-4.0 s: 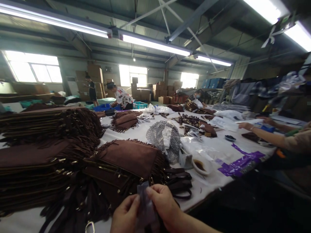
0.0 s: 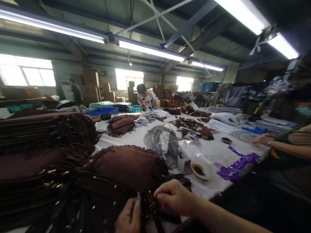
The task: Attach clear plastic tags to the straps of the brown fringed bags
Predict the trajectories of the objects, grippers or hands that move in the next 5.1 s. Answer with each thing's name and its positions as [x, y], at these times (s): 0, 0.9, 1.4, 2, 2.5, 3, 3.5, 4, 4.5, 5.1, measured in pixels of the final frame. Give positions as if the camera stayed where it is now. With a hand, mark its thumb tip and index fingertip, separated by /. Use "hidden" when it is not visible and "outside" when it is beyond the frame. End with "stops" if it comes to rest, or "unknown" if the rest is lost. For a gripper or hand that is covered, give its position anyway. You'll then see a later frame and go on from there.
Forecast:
clear plastic sleeve: [138, 201] [132, 209] [131, 209] [131, 209] [131, 210] [133, 208] [134, 208] [132, 210] stops
brown fringed bag with strap: [127, 167] [122, 170] [123, 169] [122, 168] [121, 171] [123, 169] [123, 169] [123, 169] [127, 170] [127, 170]
left hand: [140, 200]/[143, 204] [135, 205]/[140, 207] [134, 207]/[139, 209] [135, 207]/[140, 209] [134, 208]/[137, 214] [134, 208]/[138, 213] [135, 210]/[137, 216] [134, 210]/[137, 215] [134, 204]/[137, 215] [135, 206]/[137, 218]
right hand: [161, 195]/[156, 200] [142, 203]/[136, 181] [139, 205]/[130, 182] [133, 195]/[132, 184] [134, 205]/[131, 194] [137, 202]/[135, 188] [138, 199]/[136, 187] [138, 204]/[138, 186] [148, 210]/[147, 203] [143, 203]/[142, 207]

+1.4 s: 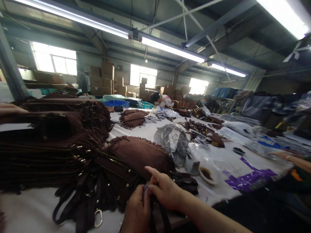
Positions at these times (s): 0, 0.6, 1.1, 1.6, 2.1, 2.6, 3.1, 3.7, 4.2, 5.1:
clear plastic sleeve: [145, 190] [146, 190] [145, 191] [146, 190] [146, 190] [145, 191] [146, 191] [145, 191] [145, 192] [146, 198]
left hand: [148, 189]/[151, 193] [149, 189]/[152, 193] [147, 190]/[148, 197] [148, 190]/[149, 196] [148, 192]/[149, 197] [148, 192]/[149, 197] [149, 187]/[149, 197] [150, 188]/[149, 199] [149, 191]/[149, 199] [152, 196]/[150, 211]
right hand: [153, 188]/[145, 168] [150, 178]/[147, 169] [148, 187]/[145, 178] [150, 186]/[148, 174] [150, 184]/[149, 174] [151, 188]/[151, 173] [159, 195]/[157, 190] [155, 188]/[153, 191] [153, 191]/[152, 194] [145, 199]/[149, 205]

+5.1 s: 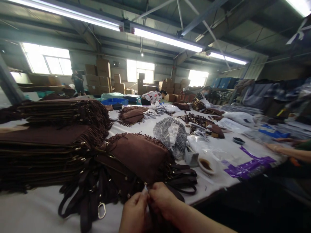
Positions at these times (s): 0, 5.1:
clear plastic sleeve: [145, 191] [152, 193]
left hand: [150, 188]/[149, 202] [175, 219]/[176, 224]
right hand: [144, 191]/[148, 197] [176, 209]/[173, 197]

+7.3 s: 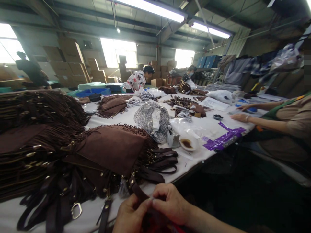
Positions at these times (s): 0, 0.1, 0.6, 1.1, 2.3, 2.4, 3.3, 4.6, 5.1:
clear plastic sleeve: [155, 211] [155, 209] [151, 201] [142, 194] [146, 193] [145, 188] [129, 178] [104, 220] [105, 227]
brown fringed bag with strap: [114, 149] [114, 149] [114, 149] [112, 150] [112, 150] [112, 150] [109, 149] [108, 150] [104, 152]
left hand: [152, 197]/[152, 196] [141, 187]/[145, 187] [140, 177]/[140, 175] [135, 185]/[138, 182] [131, 175]/[134, 176] [130, 175]/[133, 176] unknown
right hand: [154, 204]/[152, 206] [154, 204]/[153, 207] [151, 191]/[149, 197] [136, 174]/[135, 180] [154, 209]/[153, 216] [152, 203]/[149, 210] [132, 189]/[131, 193] [117, 178]/[122, 182] [113, 185]/[119, 191]

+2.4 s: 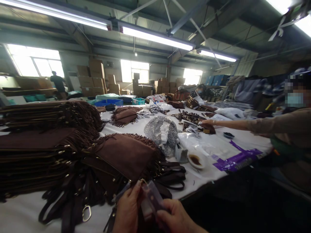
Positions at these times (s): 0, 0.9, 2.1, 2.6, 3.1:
clear plastic sleeve: [154, 198] [141, 185] [117, 222] [118, 228] [128, 198]
right hand: [160, 215]/[157, 222] [143, 196]/[141, 201] [130, 183]/[133, 187] [127, 188]/[131, 196] [129, 188]/[131, 193]

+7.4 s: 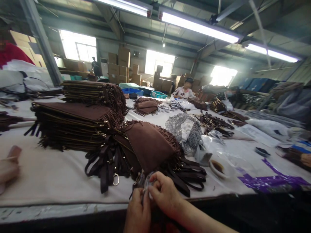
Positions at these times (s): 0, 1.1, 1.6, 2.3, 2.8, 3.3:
clear plastic sleeve: [148, 185] [148, 181] [153, 182] [154, 184] [153, 186] [159, 195]
left hand: [147, 191]/[149, 195] [149, 202]/[148, 193] [150, 194]/[149, 192] [154, 193]/[155, 204] [154, 192]/[155, 207] unknown
right hand: [152, 188]/[150, 184] [151, 187]/[150, 183] [157, 194]/[157, 192] [156, 194]/[151, 195] [156, 191]/[154, 196] [161, 196]/[159, 200]

